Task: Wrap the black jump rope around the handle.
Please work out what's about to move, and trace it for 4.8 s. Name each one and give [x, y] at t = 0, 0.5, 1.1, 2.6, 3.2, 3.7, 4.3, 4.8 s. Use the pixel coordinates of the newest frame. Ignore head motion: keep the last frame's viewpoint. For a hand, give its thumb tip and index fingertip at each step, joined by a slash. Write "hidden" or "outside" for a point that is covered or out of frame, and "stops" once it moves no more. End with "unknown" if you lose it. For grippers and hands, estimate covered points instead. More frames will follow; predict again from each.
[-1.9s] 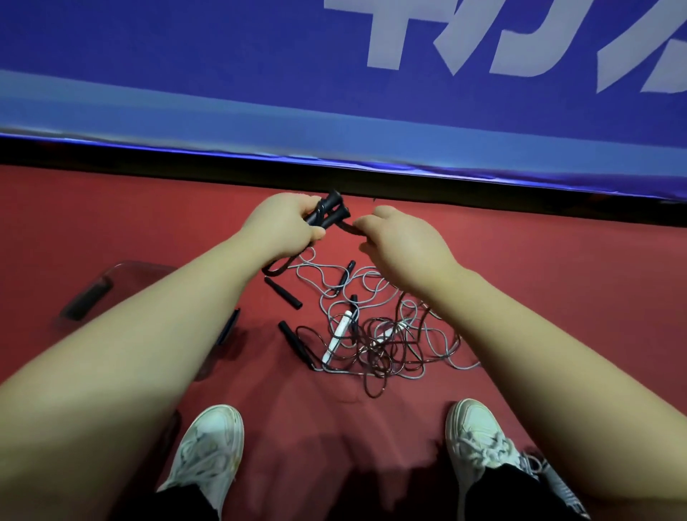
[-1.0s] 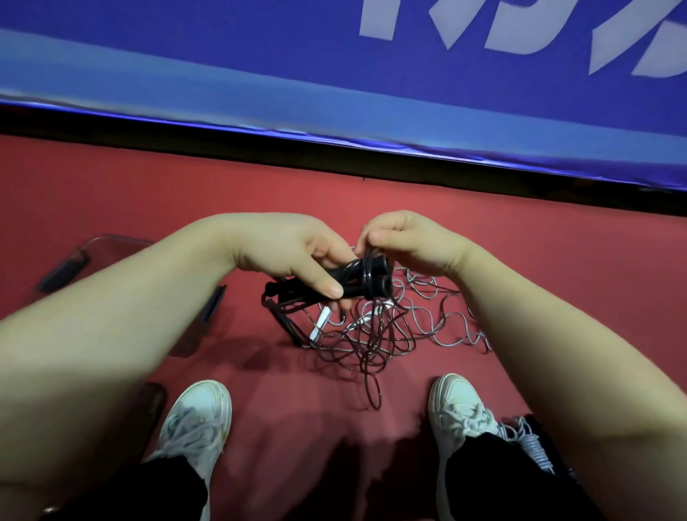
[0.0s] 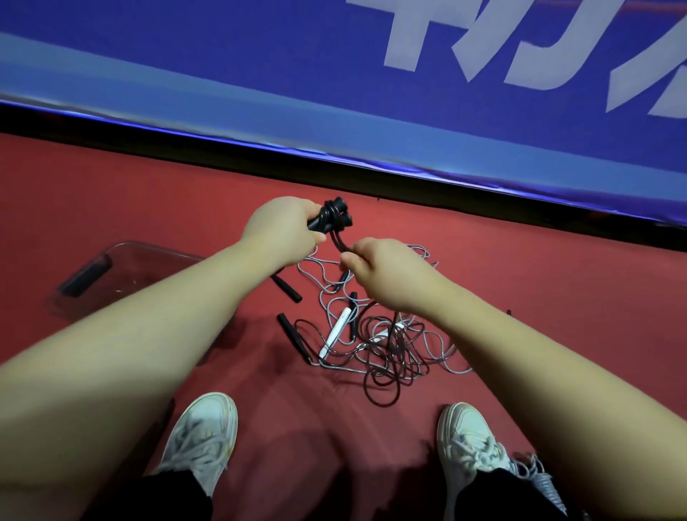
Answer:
black jump rope: [325, 220] [357, 284] [371, 278] [359, 285] [375, 278] [331, 236] [338, 218] [341, 229]
left hand: [321, 229]/[324, 217] [339, 279]/[347, 274] [380, 301]/[382, 289] [353, 294]/[359, 274] [372, 299]/[379, 259] [340, 239]/[340, 216] [348, 210]/[346, 201] [348, 226]/[352, 217]
right hand: [342, 248]/[350, 267] [370, 265]/[347, 263] [383, 252]/[385, 275] [360, 244]/[359, 230] [386, 259]/[371, 260] [359, 256]/[360, 282] [342, 257]/[327, 275] [396, 216]/[383, 235]

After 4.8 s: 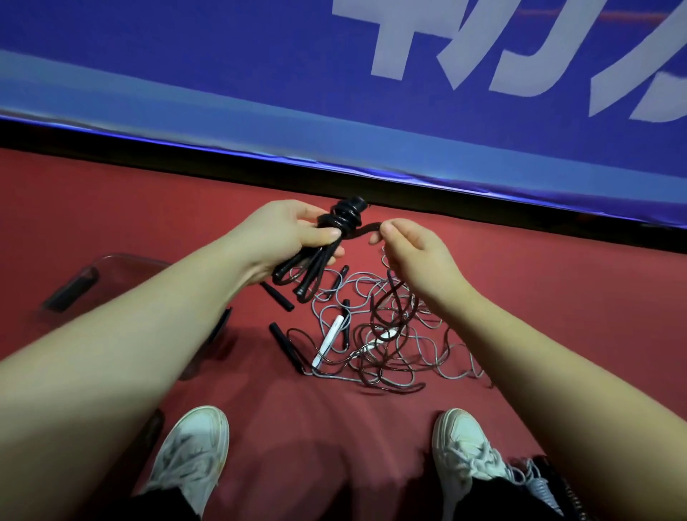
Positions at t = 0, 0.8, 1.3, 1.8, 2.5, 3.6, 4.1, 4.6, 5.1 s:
black jump rope: [327, 238] [348, 203] [353, 229] [370, 237] [372, 238] [360, 225] [379, 325] [391, 322] [407, 252]
left hand: [335, 235]/[339, 226] [350, 212]/[347, 196] [349, 241]/[347, 218] [370, 253]/[362, 223] [363, 258]/[369, 198] [346, 233]/[355, 198] [367, 324]/[380, 312] [374, 334]/[379, 325] [400, 269]/[418, 240]
right hand: [382, 224]/[370, 244] [400, 208]/[386, 224] [385, 228]/[382, 207] [402, 209]/[387, 222] [402, 203]/[385, 220] [376, 251]/[368, 243] [388, 303]/[375, 289] [407, 285]/[400, 289] [399, 284]/[407, 294]

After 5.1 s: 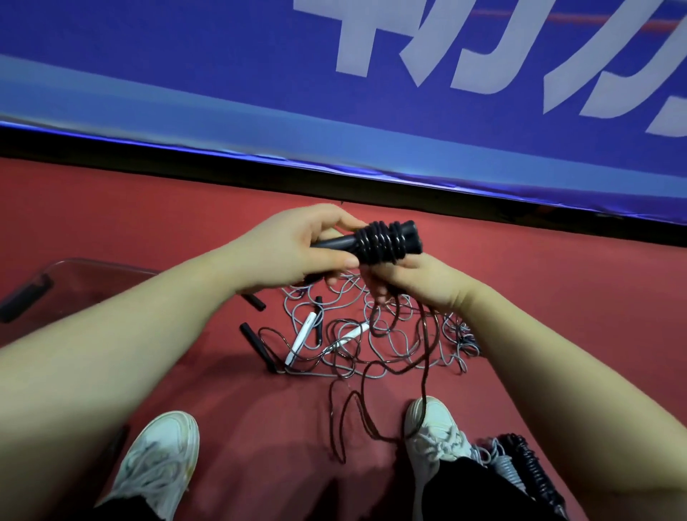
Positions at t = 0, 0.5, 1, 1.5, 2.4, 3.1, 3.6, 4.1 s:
black jump rope: [363, 245] [325, 179] [308, 157] [338, 151] [336, 162] [308, 182] [328, 218] [336, 296]
left hand: [355, 261]/[370, 232] [318, 180]/[320, 182] [298, 152]/[303, 157] [332, 156]/[321, 146] [332, 171]/[317, 159] [306, 196]/[290, 181] [323, 234]/[316, 210] [327, 299]/[328, 280]
right hand: [357, 277]/[365, 286] [365, 259]/[351, 248] [410, 298]/[410, 314] [318, 231]/[321, 224] [330, 224]/[322, 237] [346, 226]/[341, 248] [346, 223]/[339, 238] [341, 277]/[331, 262]

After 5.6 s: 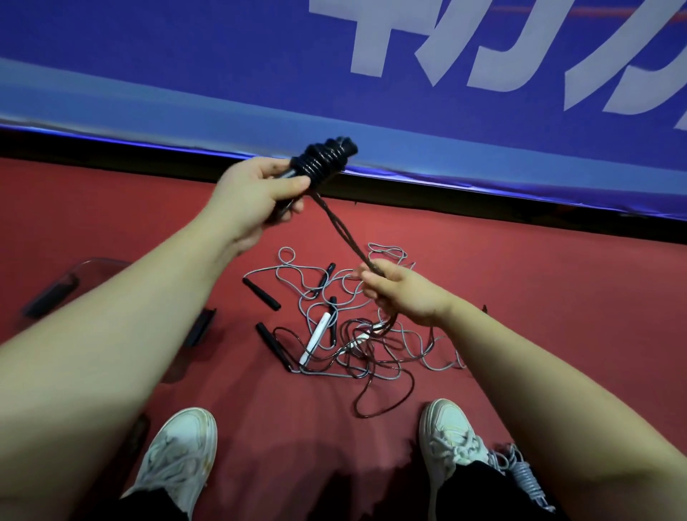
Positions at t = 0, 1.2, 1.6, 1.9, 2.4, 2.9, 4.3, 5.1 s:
black jump rope: [315, 170] [334, 178] [311, 179] [316, 206] [338, 273] [383, 297] [328, 232] [376, 289]
left hand: [308, 188]/[311, 175] [326, 189]/[329, 186] [307, 197]/[290, 180] [306, 223]/[295, 204] [326, 281]/[319, 262] [357, 309]/[354, 291] [312, 241]/[303, 227] [350, 287]/[347, 260]
right hand: [359, 272]/[353, 276] [367, 217]/[356, 207] [334, 237]/[327, 261] [325, 238]/[334, 254] [340, 259]/[340, 255] [365, 271]/[373, 283] [339, 255]/[338, 254] [371, 254]/[367, 261]

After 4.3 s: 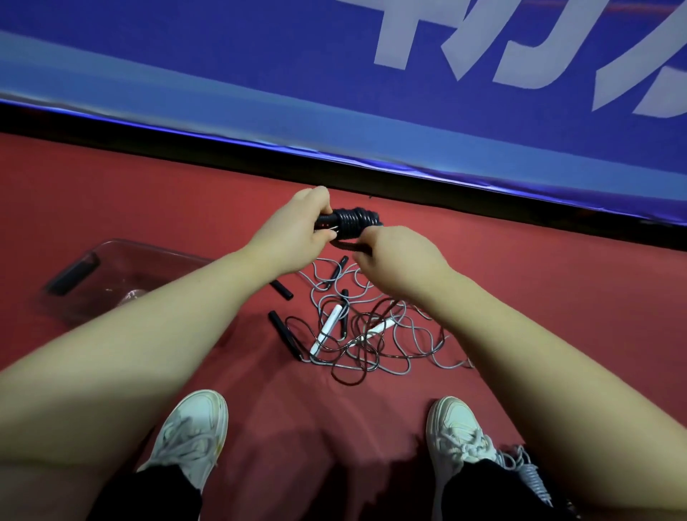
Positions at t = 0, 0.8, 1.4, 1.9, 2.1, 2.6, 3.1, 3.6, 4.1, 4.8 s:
black jump rope: [350, 222] [397, 281] [402, 187] [366, 180] [344, 155] [369, 180] [369, 172] [369, 168] [351, 190] [383, 261]
left hand: [333, 231]/[326, 216] [373, 278]/[371, 251] [374, 193]/[360, 177] [340, 184]/[328, 175] [325, 163]/[310, 157] [351, 186]/[338, 180] [348, 178]/[351, 181] [347, 174]/[352, 178] [334, 194]/[319, 179] [364, 237]/[371, 224]
right hand: [360, 246]/[359, 245] [393, 246]/[389, 253] [381, 210]/[376, 225] [363, 220]/[353, 217] [392, 256]/[378, 241] [351, 236]/[361, 218] [415, 292]/[410, 291] [352, 226]/[348, 240] [372, 225]/[360, 217] [375, 243]/[361, 235]

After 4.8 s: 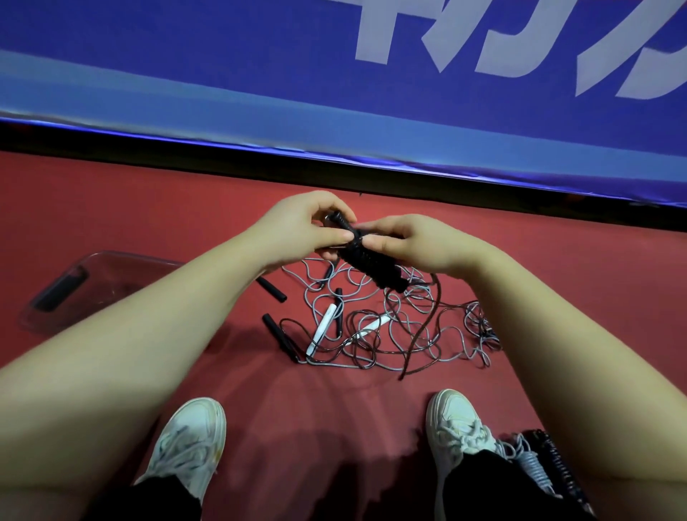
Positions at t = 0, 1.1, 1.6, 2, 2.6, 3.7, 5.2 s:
black jump rope: [369, 258] [346, 200] [351, 195] [350, 306] [325, 191] [353, 202] [367, 230]
left hand: [348, 235]/[355, 222] [356, 197]/[344, 177] [350, 183]/[380, 203] [352, 322]/[383, 307] [328, 192]/[346, 157] [362, 214]/[389, 178] [379, 255]/[395, 195]
right hand: [360, 240]/[347, 233] [385, 183]/[367, 203] [396, 202]/[388, 229] [384, 301]/[403, 301] [370, 226]/[352, 235] [388, 209]/[372, 227] [397, 210]/[387, 196]

